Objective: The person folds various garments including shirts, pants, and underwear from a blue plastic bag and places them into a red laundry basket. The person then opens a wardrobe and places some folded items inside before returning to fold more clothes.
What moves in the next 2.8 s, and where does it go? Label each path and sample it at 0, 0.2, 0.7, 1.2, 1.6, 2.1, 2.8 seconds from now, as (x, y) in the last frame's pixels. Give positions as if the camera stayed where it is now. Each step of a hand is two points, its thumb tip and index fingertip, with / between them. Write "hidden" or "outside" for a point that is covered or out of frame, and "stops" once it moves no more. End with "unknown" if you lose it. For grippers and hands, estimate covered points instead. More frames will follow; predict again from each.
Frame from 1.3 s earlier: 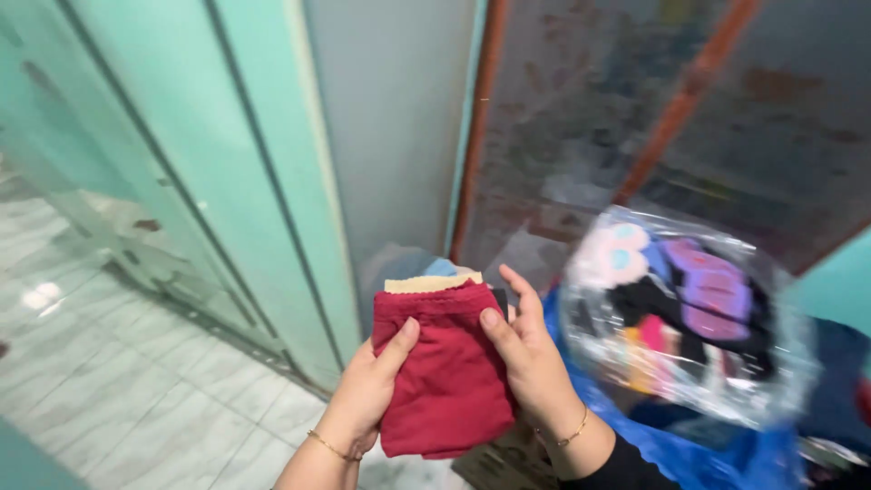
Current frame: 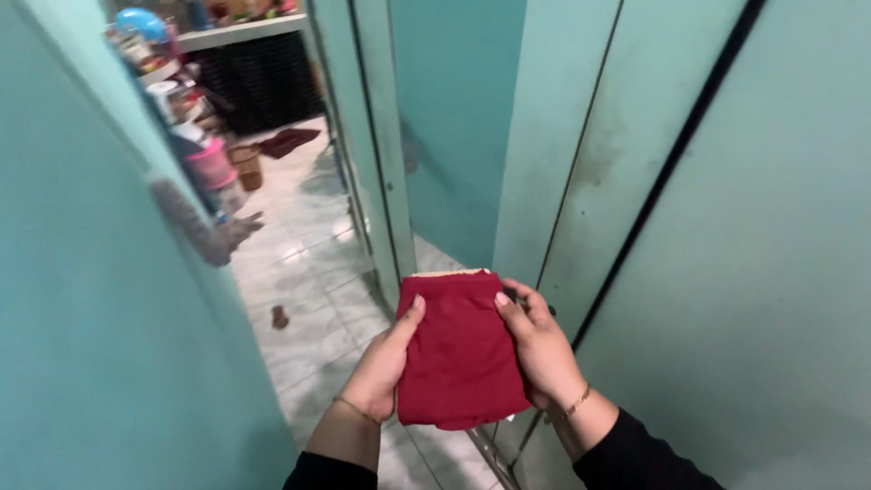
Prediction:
stack of folded clothes with red garment on top: (459, 350) (448, 300) (465, 207) (462, 200) (446, 188) (437, 199) (444, 188)
mint green wardrobe door with black stripes: (708, 252) (708, 252) (708, 252) (708, 252) (627, 245) (602, 221) (605, 248)
left hand: (417, 302)/(452, 312) (414, 251)/(449, 267) (446, 156)/(480, 180) (475, 148)/(495, 179) (458, 144)/(477, 169) (454, 159)/(466, 186) (456, 149)/(474, 171)
right hand: (503, 299)/(497, 285) (493, 256)/(493, 246) (514, 184)/(525, 173) (500, 201)/(520, 171) (544, 236)/(539, 203) (516, 207)/(507, 170) (500, 173)/(507, 187)

